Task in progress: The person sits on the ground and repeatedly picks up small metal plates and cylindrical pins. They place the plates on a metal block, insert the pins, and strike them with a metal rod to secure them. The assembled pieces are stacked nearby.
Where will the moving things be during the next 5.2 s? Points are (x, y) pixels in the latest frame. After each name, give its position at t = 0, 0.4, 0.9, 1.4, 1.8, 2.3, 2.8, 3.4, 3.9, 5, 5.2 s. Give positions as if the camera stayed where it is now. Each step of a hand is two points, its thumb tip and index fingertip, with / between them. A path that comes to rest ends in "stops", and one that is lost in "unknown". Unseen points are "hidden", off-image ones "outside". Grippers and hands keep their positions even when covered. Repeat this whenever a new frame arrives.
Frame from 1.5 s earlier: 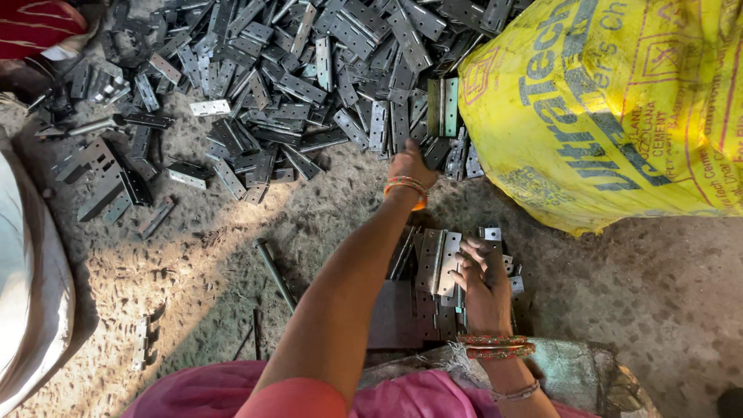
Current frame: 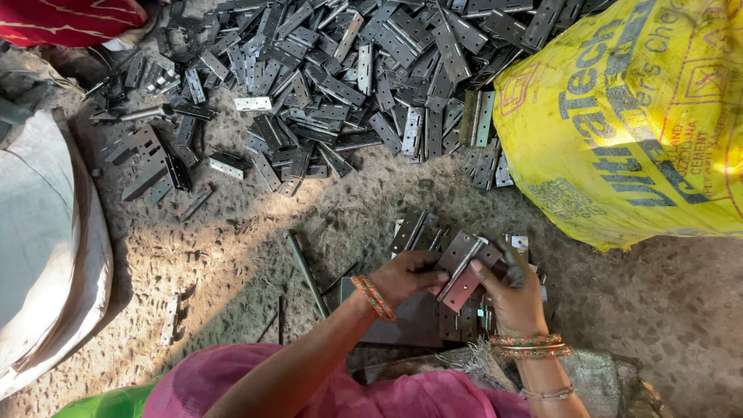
steel butt hinge: (467, 269) (450, 259) stops
brass-tinted steel hinge: (477, 117) (477, 117) (478, 113) (457, 193) (478, 267) (487, 258) stops
shiny steel butt hinge: (412, 130) (412, 130) (412, 130) (412, 130) (412, 130) (412, 130) (398, 170) (349, 249) (441, 286) (445, 289) (444, 294)
left hand: (447, 280)/(450, 261) (450, 225)/(445, 215) (471, 136)/(459, 131) (435, 201)/(438, 197) (440, 224)/(440, 225) (410, 153)/(397, 137) (389, 188)/(386, 181) (354, 270)/(335, 247) (422, 315)/(413, 299) (431, 298)/(429, 293) (426, 300)/(431, 302)
right hand: (476, 264)/(487, 236) (487, 263)/(495, 241) (500, 264)/(500, 245) (496, 257)/(497, 244) (483, 271)/(504, 248) (504, 269)/(538, 246) (502, 267)/(520, 245) (561, 257)/(574, 239) (432, 285)/(448, 263) (466, 298)/(464, 267) (467, 300)/(469, 271)

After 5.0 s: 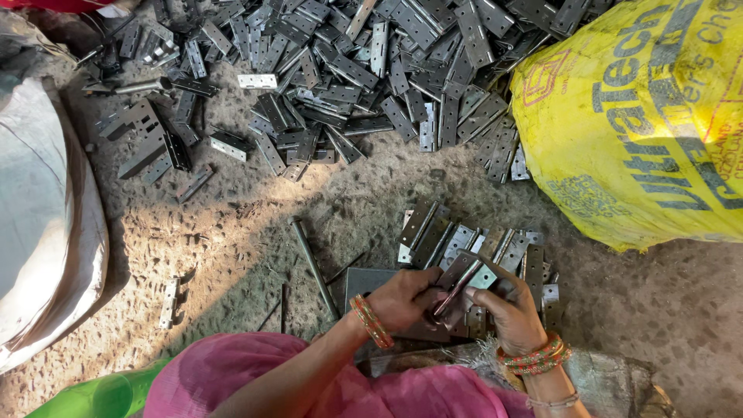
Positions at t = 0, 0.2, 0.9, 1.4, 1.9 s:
shiny steel butt hinge: (463, 288) (463, 293) (351, 215) (370, 284) (443, 249)
left hand: (444, 294)/(441, 289) (439, 296)/(444, 298) (350, 242)/(351, 226) (358, 286)/(361, 292) (429, 291)/(424, 262)
right hand: (478, 295)/(476, 262) (480, 297)/(481, 266) (484, 261)/(481, 240) (488, 260)/(487, 238) (482, 267)/(487, 244)

